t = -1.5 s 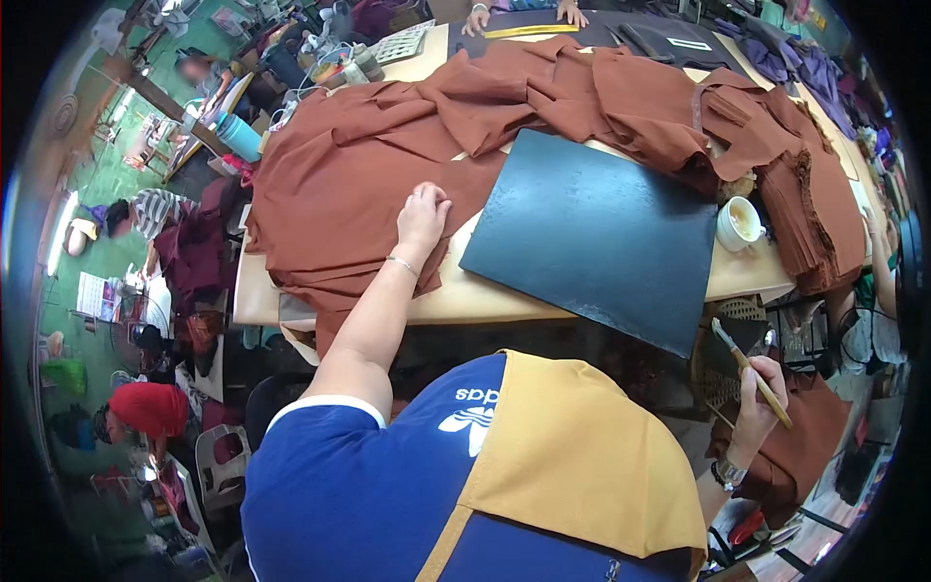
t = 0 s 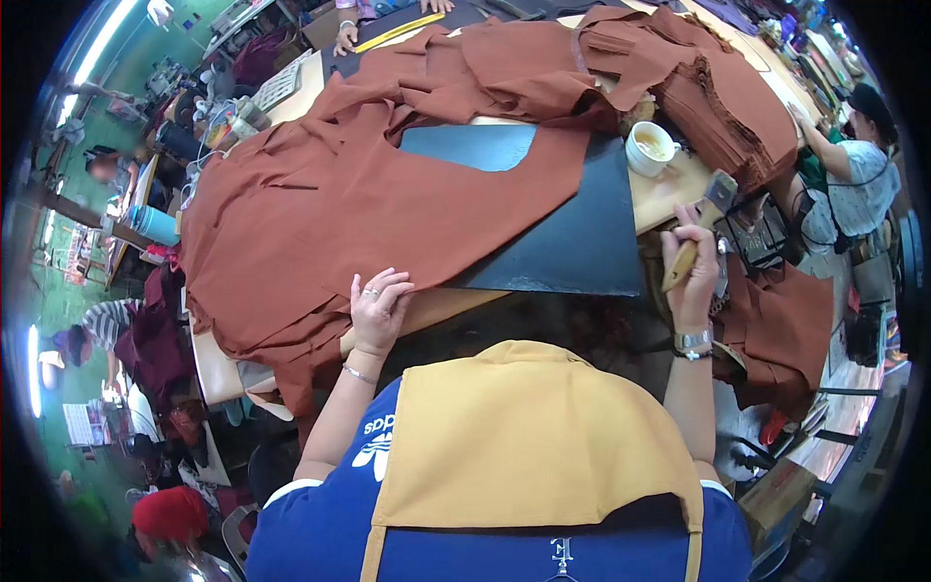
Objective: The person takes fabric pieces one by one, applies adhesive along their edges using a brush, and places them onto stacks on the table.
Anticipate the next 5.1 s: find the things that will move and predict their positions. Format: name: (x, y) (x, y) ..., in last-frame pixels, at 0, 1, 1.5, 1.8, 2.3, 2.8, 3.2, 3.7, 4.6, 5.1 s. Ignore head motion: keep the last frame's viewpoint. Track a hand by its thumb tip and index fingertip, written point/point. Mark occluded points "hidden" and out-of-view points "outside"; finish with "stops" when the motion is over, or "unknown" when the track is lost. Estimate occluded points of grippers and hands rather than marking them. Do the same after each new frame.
wooden-handled glue brush: (697, 233) (711, 206) (732, 209) (688, 134) (693, 127) (707, 252) (673, 318) (675, 321) (668, 313) (663, 305)
rust-brown fabric piece: (400, 211) (459, 156) (507, 206) (516, 211) (511, 209) (539, 242) (543, 248) (545, 246) (552, 236) (556, 232)
left hand: (410, 292)/(408, 287) (306, 95)/(288, 87) (499, 244)/(488, 188) (511, 252)/(495, 215) (519, 236)/(501, 165) (539, 279)/(551, 230) (527, 274)/(537, 229) (530, 278)/(539, 228) unknown
right hand: (660, 238)/(679, 232) (672, 210)/(690, 207) (735, 195)/(727, 190) (675, 136)/(682, 134) (684, 127)/(688, 125) (710, 253)/(707, 240) (664, 322)/(672, 307) (674, 329)/(678, 321) (664, 319)/(667, 308) (655, 310)/(659, 299)

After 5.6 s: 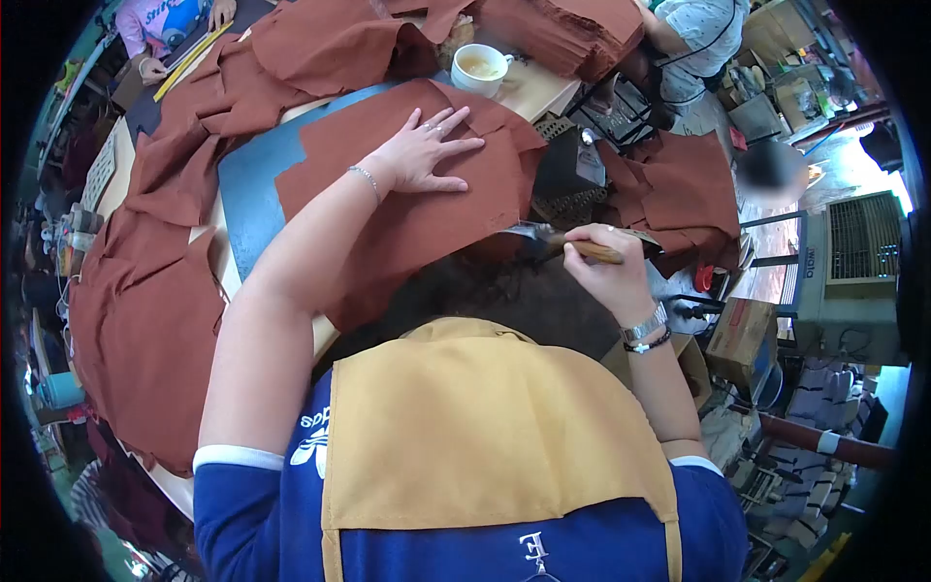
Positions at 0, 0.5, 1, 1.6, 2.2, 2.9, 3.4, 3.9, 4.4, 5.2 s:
wooden-handled glue brush: (567, 243) (514, 252) (526, 258) (463, 266) (473, 270) (535, 241) (688, 217) (664, 214) (608, 173) (646, 157)
rust-brown fabric piece: (415, 189) (417, 181) (425, 179) (435, 177) (433, 177) (432, 176) outside (323, 53) (316, 58) (316, 58)
rust-brown fabric piece: (145, 335) (145, 335) (145, 335) (145, 335) (145, 335) (145, 335) (145, 335) (145, 335) (157, 363) (206, 311)
left hand: (462, 189)/(478, 139) (424, 211)/(407, 150) unknown
right hand: (568, 248)/(570, 236) (512, 263)/(509, 247) (528, 266)/(526, 250) (466, 277)/(459, 260) (470, 279)/(461, 264) (536, 251)/(532, 235) (691, 222)/(690, 206) (668, 217)/(666, 203) (616, 177)/(609, 161) (633, 154)/(628, 137)

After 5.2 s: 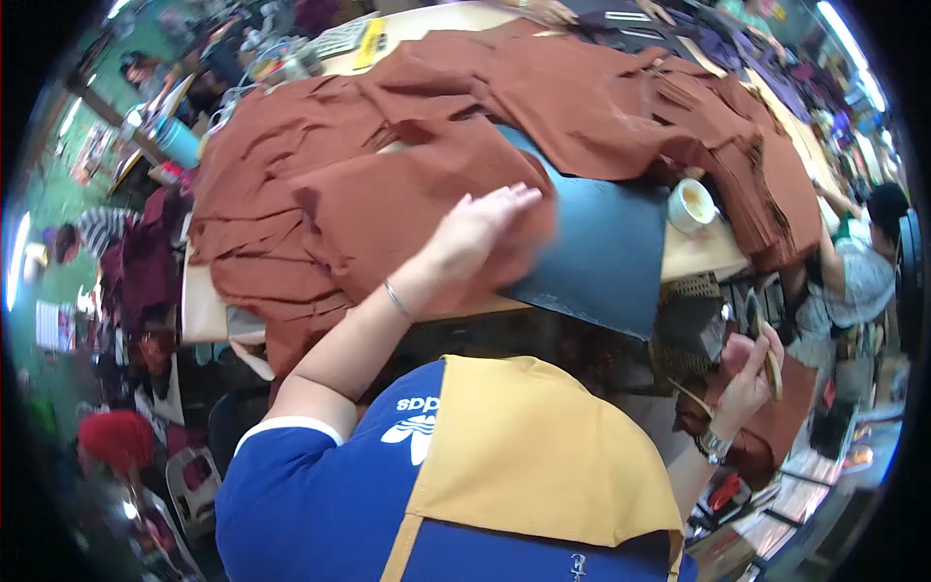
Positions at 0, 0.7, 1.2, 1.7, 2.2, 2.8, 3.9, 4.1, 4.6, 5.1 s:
wooden-handled glue brush: (765, 346) (758, 344) (710, 296) (641, 262) (773, 283) (737, 203) (670, 370) (678, 362) (684, 367) (674, 355)
rust-brown fabric piece: (422, 211) (594, 262) (569, 277) (579, 263) (617, 264) (597, 273) (618, 289) (616, 289) (626, 283) (635, 269)
left hand: (512, 203)/(519, 191) (564, 250)/(561, 207) (465, 317)/(495, 264) (492, 284)/(497, 234) (568, 265)/(570, 207) (531, 288)/(526, 222) (564, 284)/(570, 218) (569, 281)/(579, 216) (594, 271)/(617, 213) (620, 268)/(652, 221)
right hand: (759, 338)/(762, 325) (735, 335)/(745, 336) (668, 296)/(695, 295) (613, 283)/(629, 270) (765, 267)/(770, 254) (728, 199)/(728, 198) (666, 376)/(673, 367) (668, 362)/(673, 353) (680, 369)/(683, 362) (667, 359)/(671, 350)

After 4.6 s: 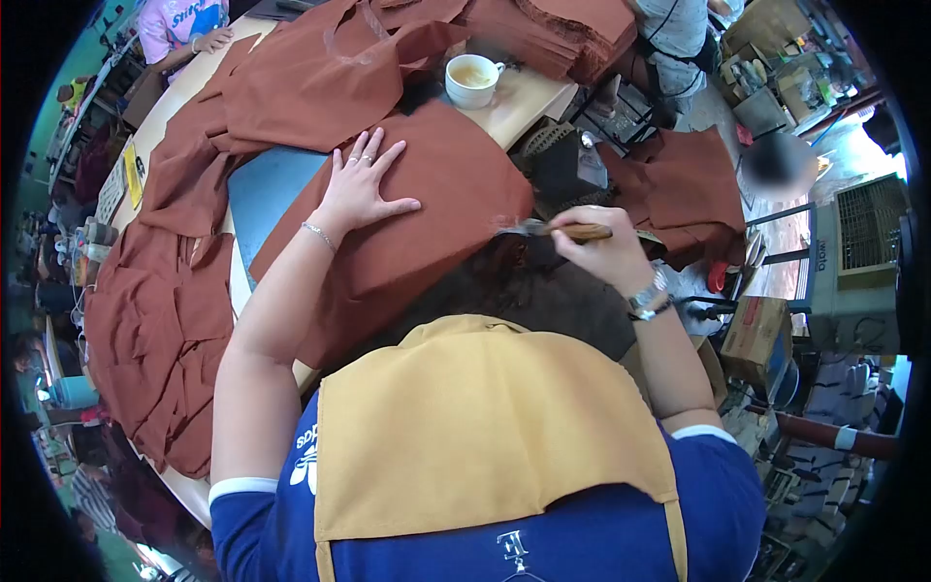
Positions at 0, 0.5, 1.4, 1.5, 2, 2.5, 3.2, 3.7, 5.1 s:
wooden-handled glue brush: (560, 230) (536, 229) (550, 232) (546, 231) (504, 250) (512, 251) (465, 267) (406, 283) (588, 159)
rust-brown fabric piece: (407, 218) (415, 202) (404, 190) (405, 190) hidden hidden (404, 197) (405, 198) (444, 170)
left hand: (415, 210)/(400, 143) (439, 186)/(438, 123) (407, 219)/(385, 155) (409, 215)/(387, 152) unknown
right hand: (557, 235)/(556, 226) (532, 239)/(530, 227) (552, 237)/(551, 225) (539, 237)/(538, 225) (501, 256)/(499, 242) (507, 256)/(505, 243) (458, 273)/(450, 261) (407, 291)/(397, 282) (589, 185)/(584, 156)

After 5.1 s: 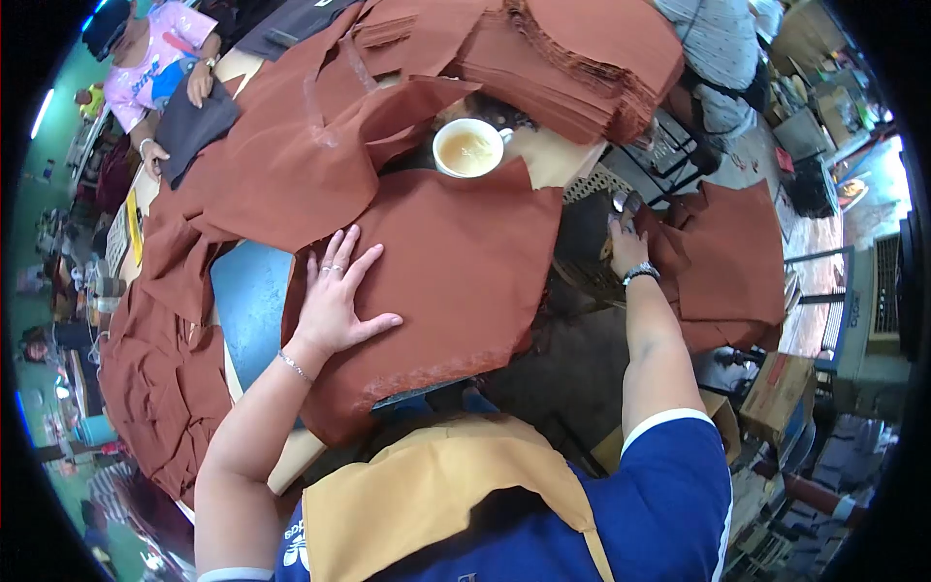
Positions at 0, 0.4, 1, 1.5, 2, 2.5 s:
wooden-handled glue brush: (617, 226) (644, 245) (650, 279) (629, 293) (530, 254) (309, 284)
rust-brown fabric piece: (429, 284) (417, 291) (397, 303) (279, 354) (182, 488) (356, 547)
dark glue can: (592, 230) (613, 245) hidden hidden hidden hidden
right hand: (615, 256)/(613, 222) (636, 273)/(640, 241) (620, 286)/(640, 271) (600, 296)/(613, 288) (497, 272)/(504, 261) (314, 313)/(307, 305)

